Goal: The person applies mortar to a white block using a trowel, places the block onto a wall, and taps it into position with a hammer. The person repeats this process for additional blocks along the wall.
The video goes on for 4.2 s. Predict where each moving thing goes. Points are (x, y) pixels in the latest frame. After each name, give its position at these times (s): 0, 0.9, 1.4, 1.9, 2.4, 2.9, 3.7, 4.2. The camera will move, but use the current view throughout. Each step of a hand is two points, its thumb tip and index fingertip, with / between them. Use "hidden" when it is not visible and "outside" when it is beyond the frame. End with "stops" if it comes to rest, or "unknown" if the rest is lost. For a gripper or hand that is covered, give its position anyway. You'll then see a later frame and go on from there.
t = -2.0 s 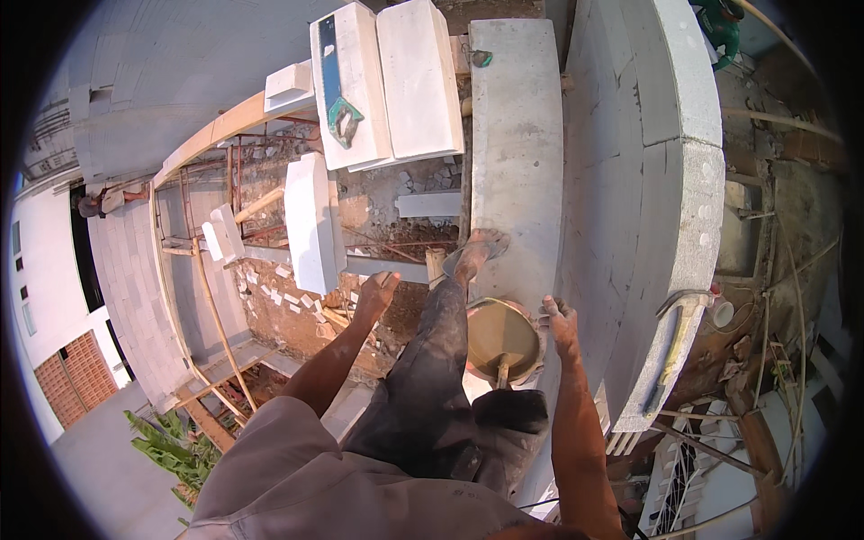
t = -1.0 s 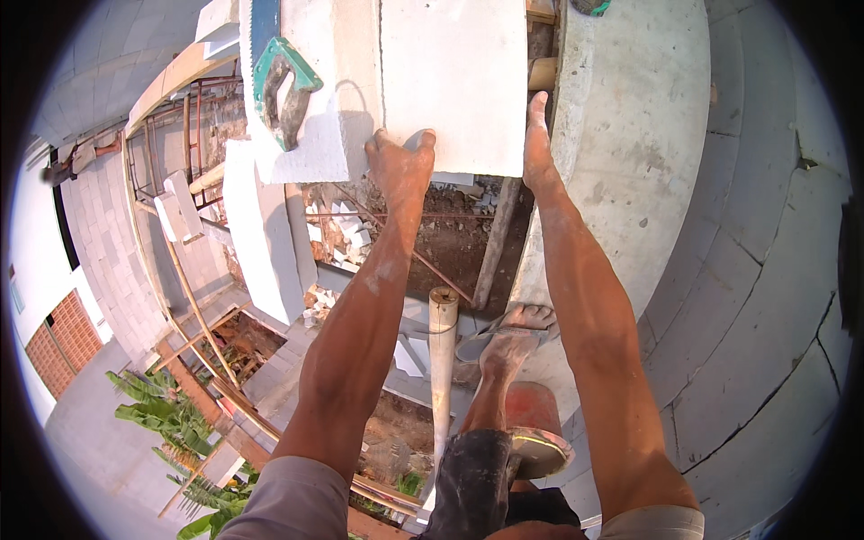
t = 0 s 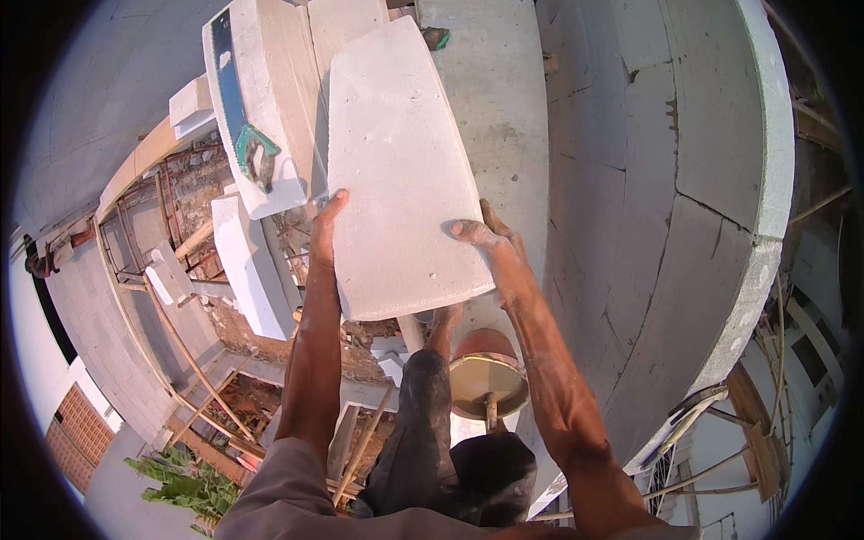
white block: (401, 169) (659, 498) (602, 458) (534, 306) (518, 280) (487, 255) (504, 213) (503, 195)
mortar trowel: (491, 405) hidden hidden (466, 390) (471, 400) (491, 392) (592, 446) (581, 434)
left hand: (347, 192)/(371, 186) (501, 338)/(496, 340) (563, 435)/(552, 387) (605, 405)/(572, 336) (594, 375)/(537, 296) (614, 364)/(583, 253) (600, 287)/(511, 182) (587, 263)/(508, 153)
right hand: (459, 232)/(468, 214) (576, 432)/(539, 413) (574, 414)/(539, 405) (469, 396)/(468, 390) (468, 415)/(473, 408) (485, 424)/(492, 418) (562, 463)/(568, 459) (553, 455)/(560, 451)

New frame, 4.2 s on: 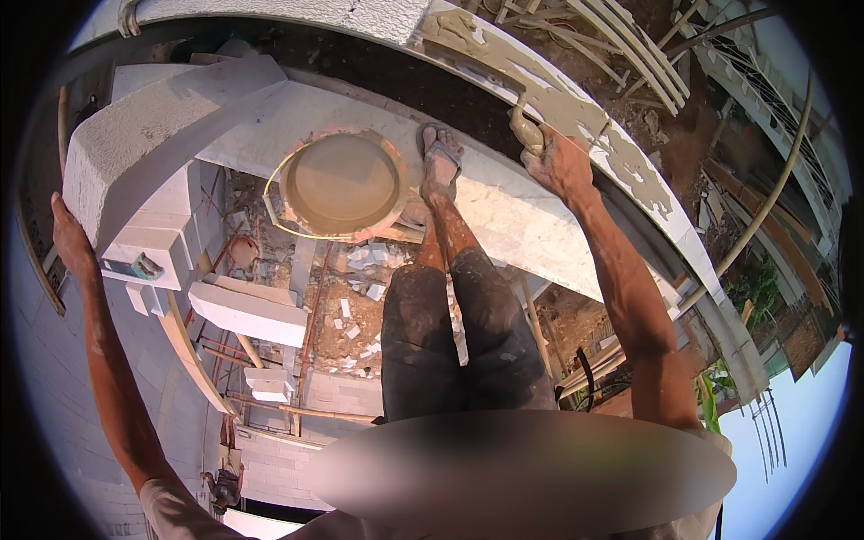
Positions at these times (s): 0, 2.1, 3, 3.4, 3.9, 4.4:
white block: (155, 135) hidden (141, 171) (169, 154) (141, 165) (163, 149)
mortar trowel: (505, 89) (565, 172) (348, 181) (366, 173) (146, 326) (65, 300)
right hand: (526, 153)/(536, 139) (522, 181)/(538, 187) (419, 185)/(417, 162) (435, 181)/(449, 167) (313, 253)/(330, 215) (174, 171)/(157, 109)

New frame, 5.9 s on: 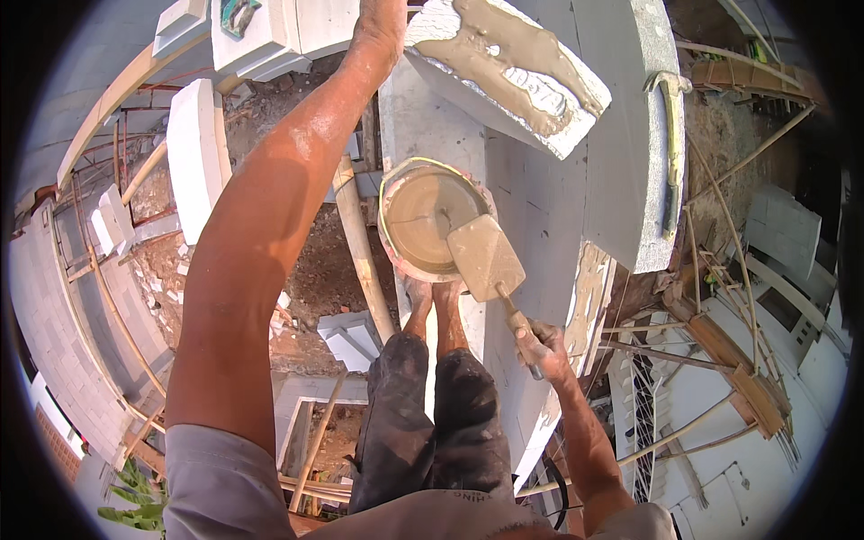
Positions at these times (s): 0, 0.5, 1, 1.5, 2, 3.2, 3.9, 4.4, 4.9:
white block: (502, 74) (493, 68) (500, 69) (496, 66) (479, 76) (492, 185) (612, 407) (635, 404) (607, 354)
mortar trowel: (495, 277) (571, 71) (597, 103) (493, 232) (450, 242) stops
left hand: outside outside outside outside outside (379, 173)/(402, 173) (536, 378)/(542, 373) (339, 345)/(329, 333) (227, 371)/(216, 362)
right hand: (514, 321)/(511, 322) (595, 198)/(620, 153) (606, 190)/(632, 161) (505, 284)/(517, 261) (483, 149)/(510, 103) (537, 305)/(611, 299) (570, 498)/(638, 463) (619, 430)/(670, 403) (593, 368)/(640, 345)

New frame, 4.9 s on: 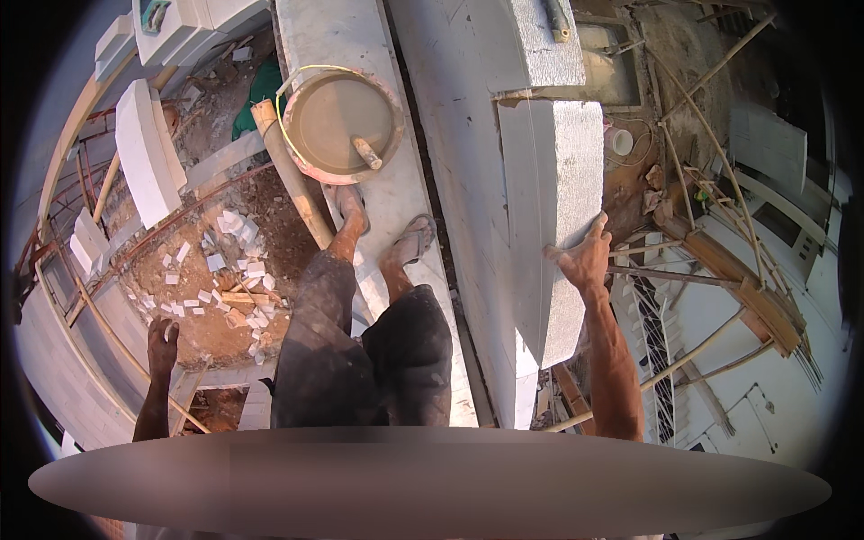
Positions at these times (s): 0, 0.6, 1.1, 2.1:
yellow-handled claw hammer: (558, 18) hidden hidden (643, 119)
left hand: (174, 325)/(167, 322) (196, 312)/(192, 306) (225, 281)/(222, 274) (391, 213)/(392, 186)
right hand: (550, 252)/(606, 220) (548, 240)/(607, 206) (542, 238)/(600, 208) (616, 119)/(617, 107)

